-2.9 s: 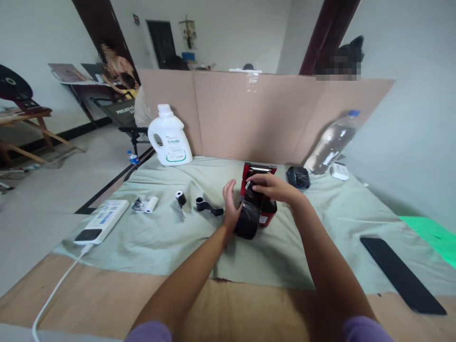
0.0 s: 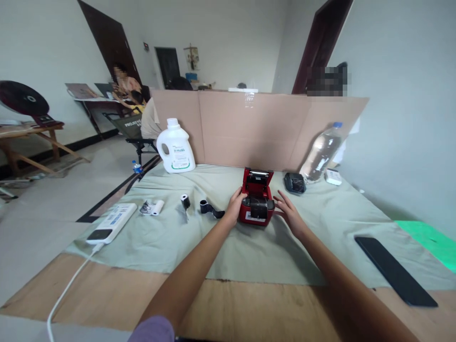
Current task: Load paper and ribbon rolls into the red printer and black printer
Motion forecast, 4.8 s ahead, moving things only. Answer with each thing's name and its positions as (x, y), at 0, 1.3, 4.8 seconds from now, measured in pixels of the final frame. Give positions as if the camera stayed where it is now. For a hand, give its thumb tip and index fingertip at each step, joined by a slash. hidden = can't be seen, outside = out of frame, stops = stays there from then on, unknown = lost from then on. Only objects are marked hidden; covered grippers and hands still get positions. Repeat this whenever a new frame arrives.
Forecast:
red printer with black lid: (255, 203) (258, 204) (183, 176)
right hand: (277, 200)/(277, 190) (268, 212)/(271, 196) (349, 252)/(348, 251)

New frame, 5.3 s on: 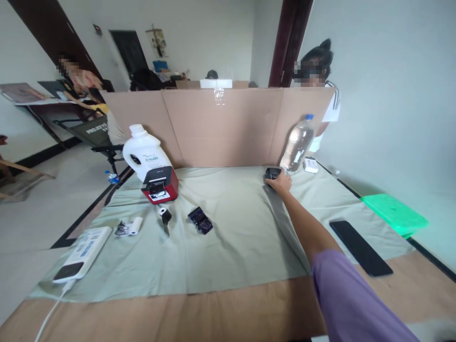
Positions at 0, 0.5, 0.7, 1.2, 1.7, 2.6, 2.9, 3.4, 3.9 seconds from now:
small black printer: (273, 176) (243, 208) (244, 208) (245, 213) stops
right hand: (267, 181)/(283, 172) (237, 216)/(253, 196) (236, 217)/(254, 198) (237, 220)/(256, 201) (236, 220)/(256, 202) (236, 218)/(253, 206) (244, 212)/(254, 203) (248, 197)/(244, 195) (249, 207)/(246, 201)

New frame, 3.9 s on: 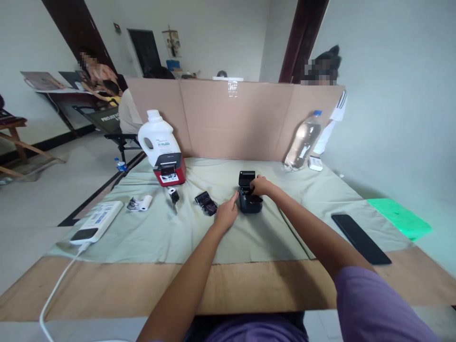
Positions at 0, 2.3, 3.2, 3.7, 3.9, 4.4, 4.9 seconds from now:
black ribbon roll with crinkled tail: (203, 199) (203, 199) (249, 180) (251, 176) (251, 175) (250, 190) (249, 193)
black ribbon roll with white core: (249, 191) (184, 194) stops
left hand: (234, 206)/(237, 192) (239, 205)/(240, 196) (243, 189)/(235, 170) (244, 177)/(241, 186) (244, 175)/(243, 180) (248, 199)/(245, 196) (249, 206)/(249, 197)
right hand: (253, 195)/(250, 190) (204, 198)/(199, 197) (247, 183)/(241, 171) (252, 174)/(251, 170) (254, 175)/(249, 168) (252, 186)/(242, 185) (251, 190)/(247, 190)

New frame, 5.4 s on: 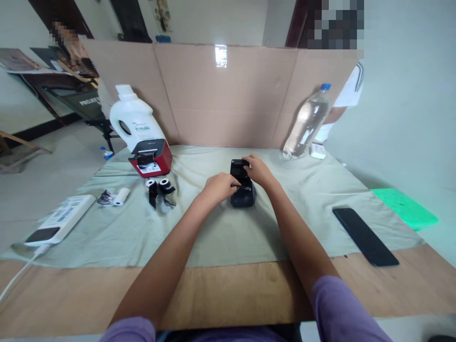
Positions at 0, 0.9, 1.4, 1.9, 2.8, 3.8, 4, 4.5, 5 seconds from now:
red printer with black lid: (151, 159) (151, 159) (151, 159) (151, 159) (151, 159) (152, 158) (154, 155) (234, 169) (231, 178)
small black printer: (243, 192) (243, 192) (242, 192) (242, 190) (288, 162) stops
left hand: (235, 188)/(241, 186) (235, 184)/(232, 174) (234, 184)/(232, 174) (241, 211)/(231, 175) (286, 173)/(281, 161) (133, 155)/(135, 155) (140, 153)/(143, 150) (222, 170)/(219, 162) (219, 186)/(214, 173)
right hand: (247, 166)/(241, 160) (246, 183)/(243, 176) (248, 181)/(247, 177) (252, 181)/(247, 183) (295, 154)/(290, 157) (157, 167)/(162, 147) (148, 166)/(163, 140) (230, 184)/(250, 157) (231, 196)/(248, 167)

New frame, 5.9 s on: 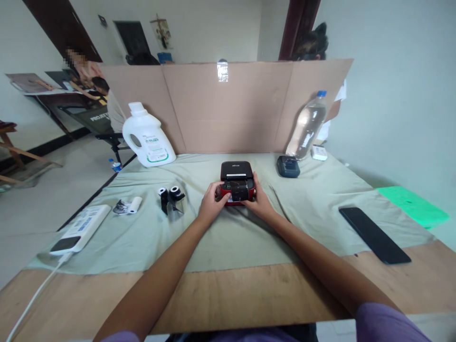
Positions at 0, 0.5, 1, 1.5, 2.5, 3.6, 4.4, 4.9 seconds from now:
black ribbon roll with long tail: hidden (236, 180) (230, 165) (133, 194) (144, 201) stops
black ribbon roll with white core: (163, 195) (163, 195) (163, 195) (166, 191) (172, 183) (231, 166) (238, 175) (236, 172)
left hand: (228, 193)/(224, 184) (227, 193)/(225, 182) (229, 193)/(227, 182) (228, 193)/(225, 180) (228, 195)/(227, 186) (238, 172)/(229, 161) (233, 185)/(232, 155) (231, 181)/(234, 158)
right hand: (240, 200)/(253, 171) (241, 173)/(232, 174) (227, 165)/(220, 161) (123, 188)/(128, 188) (173, 184)/(173, 177) (232, 168)/(232, 169) (237, 166)/(234, 167) (237, 170)/(236, 166)

